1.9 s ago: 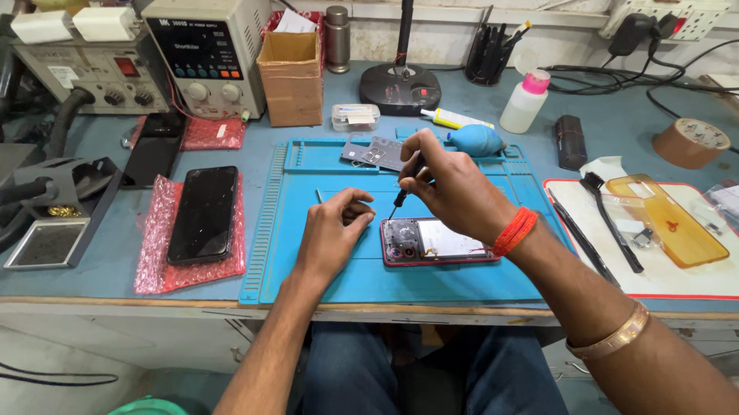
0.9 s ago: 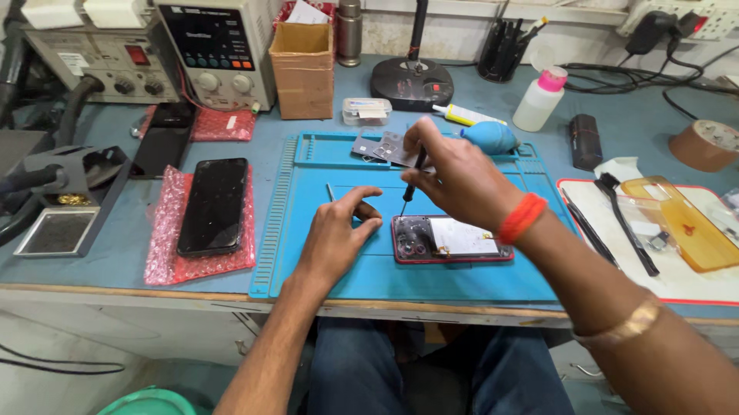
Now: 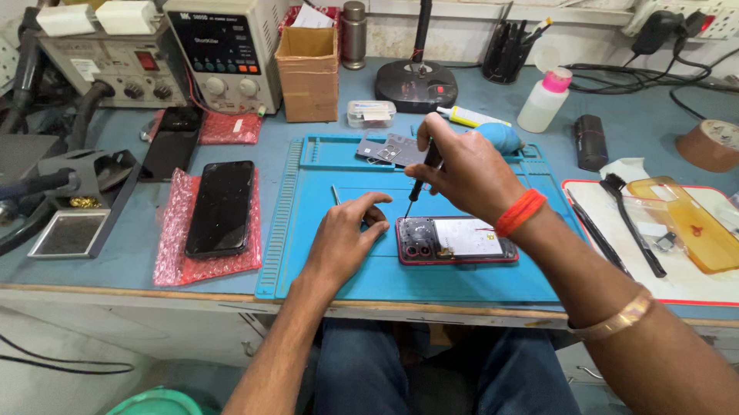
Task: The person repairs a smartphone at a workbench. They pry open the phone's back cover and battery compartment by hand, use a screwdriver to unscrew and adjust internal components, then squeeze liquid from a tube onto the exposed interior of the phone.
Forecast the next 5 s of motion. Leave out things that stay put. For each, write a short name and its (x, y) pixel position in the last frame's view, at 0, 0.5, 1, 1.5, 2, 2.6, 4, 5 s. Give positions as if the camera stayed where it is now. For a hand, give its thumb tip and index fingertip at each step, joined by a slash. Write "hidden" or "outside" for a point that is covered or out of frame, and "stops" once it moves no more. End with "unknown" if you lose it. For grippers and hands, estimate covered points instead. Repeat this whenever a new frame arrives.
black precision screwdriver: (421, 180) (416, 180) (419, 177) (415, 182) (409, 182) (406, 181) (489, 196) (518, 194)
left hand: (387, 224)/(390, 200) (387, 231)/(392, 206) (389, 230)/(391, 210) (389, 229)/(382, 220) (379, 223)/(378, 219) (379, 224)/(377, 219) (443, 248)/(437, 221) (452, 248)/(483, 200)
right hand: (415, 174)/(428, 153) (402, 179)/(410, 151) (414, 174)/(424, 147) (410, 181)/(414, 154) (399, 186)/(395, 157) (391, 181)/(400, 155) (489, 200)/(497, 169) (513, 197)/(510, 170)

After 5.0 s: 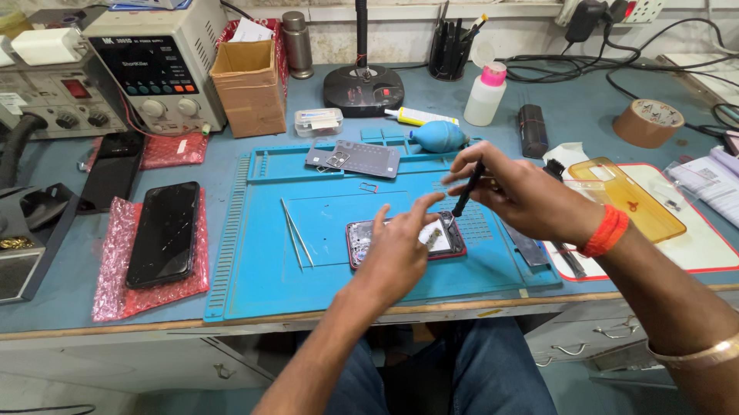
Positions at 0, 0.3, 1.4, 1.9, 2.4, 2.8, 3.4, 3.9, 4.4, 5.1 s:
left hand: (416, 247)/(440, 197) (355, 215)/(371, 188) (329, 236)/(321, 235) (350, 236)/(350, 226) stops
right hand: (464, 191)/(458, 165) (450, 188)/(454, 160) (454, 185)/(466, 161) (452, 182)/(468, 158) (458, 188)/(464, 158) (473, 182)/(481, 147) (469, 187)/(474, 152) (466, 184)/(476, 157) (458, 184)/(463, 161) (454, 186)/(464, 162)

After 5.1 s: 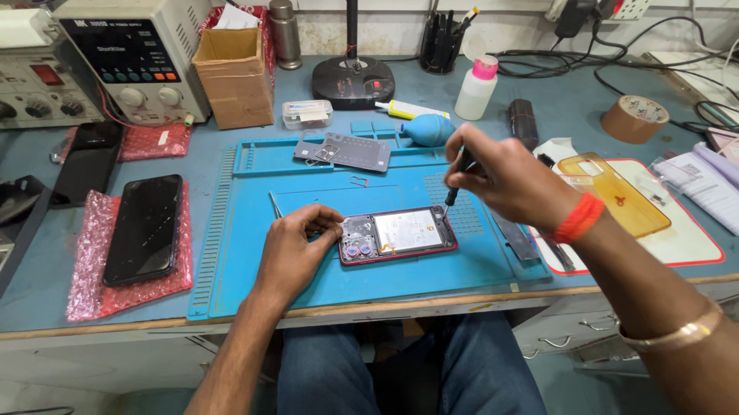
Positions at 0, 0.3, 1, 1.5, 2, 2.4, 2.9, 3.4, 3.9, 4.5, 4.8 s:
black precision screwdriver: (457, 180) (456, 180) (452, 179) (460, 178) (480, 173) (477, 187) (489, 181) (490, 183) (477, 192) (468, 194) (467, 192)
left hand: (338, 231)/(340, 221) (339, 230)/(340, 220) (339, 230)/(340, 221) (338, 230)/(338, 221) (348, 221)/(349, 202) (419, 239)/(420, 196) (426, 236)/(411, 190) (434, 236)/(425, 196) (426, 241)/(449, 196) (417, 247)/(444, 202) (404, 239)/(424, 196)
right hand: (445, 180)/(456, 156) (444, 178)/(451, 161) (441, 181)/(449, 159) (449, 175)/(466, 150) (474, 177)/(490, 142) (472, 191)/(488, 157) (487, 180)/(509, 148) (489, 181)/(511, 148) (466, 193)/(480, 163) (458, 198)/(470, 169) (465, 193)/(464, 165)

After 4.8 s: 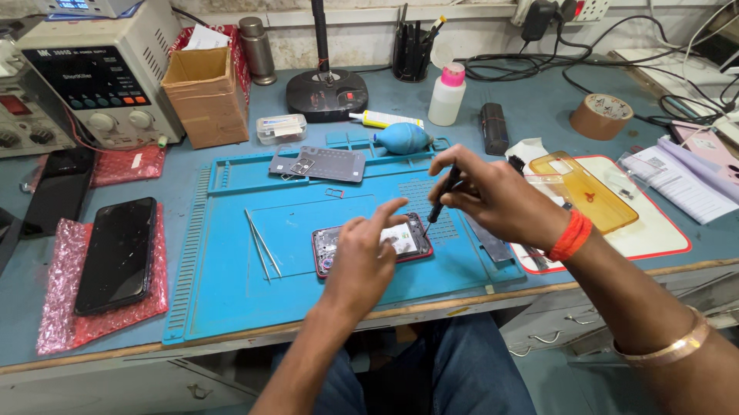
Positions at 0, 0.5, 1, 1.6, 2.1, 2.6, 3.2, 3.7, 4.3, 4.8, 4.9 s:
black precision screwdriver: (443, 197) (442, 191) (440, 190) (438, 192) (442, 169) (447, 171) (441, 169) (424, 174) (422, 173) (417, 178) (417, 179)
left hand: (386, 247)/(402, 204) (274, 220)/(286, 192) (293, 216)/(290, 214) (304, 215)/(295, 215) (391, 226)/(386, 192) (404, 223)/(397, 188) (405, 221)/(401, 191) (398, 228)/(408, 184) (391, 227)/(401, 184) (297, 215)/(302, 184) (288, 216)/(293, 191)
right hand: (442, 198)/(439, 171) (432, 188)/(446, 160) (428, 192)/(434, 165) (426, 192)/(435, 163) (437, 168)/(455, 138) (441, 168)/(458, 137) (439, 172)/(442, 130) (417, 178)/(419, 140) (413, 173)/(418, 143) (406, 183)/(406, 158) (410, 180)/(411, 157)

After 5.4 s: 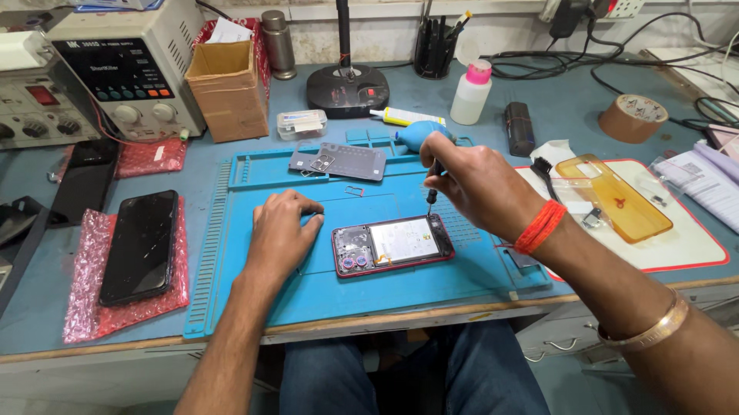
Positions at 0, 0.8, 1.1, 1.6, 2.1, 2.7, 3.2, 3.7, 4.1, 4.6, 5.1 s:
black precision screwdriver: (435, 180) (436, 175) (433, 175) (469, 169) (465, 187) (479, 206) (477, 206) (478, 212) (495, 208) (485, 220) (491, 214)
left hand: (320, 219)/(320, 212) (328, 215)/(325, 213) (327, 216)/(322, 213) (353, 212)/(353, 205) (393, 240)/(392, 213) (345, 228)/(343, 207) (328, 226)/(325, 205) (334, 229)/(332, 210) (339, 235)/(339, 216) (337, 241)/(337, 224) (336, 242)/(337, 224)
right hand: (426, 184)/(433, 162) (426, 178)/(428, 153) (424, 176)/(433, 148) (467, 168)/(484, 133) (456, 197)/(468, 158) (472, 211)/(483, 179) (466, 207)/(479, 178) (474, 216)/(480, 194) (495, 216)/(504, 191) (477, 227)/(480, 205) (475, 216)/(494, 186)

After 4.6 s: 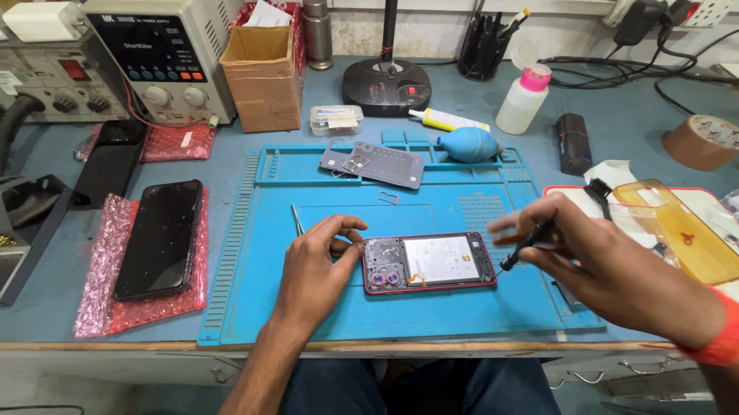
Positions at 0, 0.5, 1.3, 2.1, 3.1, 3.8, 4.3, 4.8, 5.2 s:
black precision screwdriver: (528, 243) (534, 236) (534, 231) (417, 206) (399, 224) (386, 233) (392, 226) (371, 241) (372, 234)
left hand: (360, 246)/(362, 227) (359, 246)/(361, 228) (368, 247)/(368, 228) (373, 258)/(373, 228) (363, 282)/(382, 249) (373, 286)/(372, 237) (374, 285)/(375, 244) (369, 282)/(371, 242) (367, 279)/(366, 242)
right hand: (518, 250)/(523, 226) (515, 236)/(540, 206) (521, 232)/(542, 197) (415, 206)/(435, 175) (394, 233)/(393, 199) (376, 248)/(374, 219) (376, 225)/(391, 197) (360, 242)/(358, 219) (357, 237)/(365, 209)

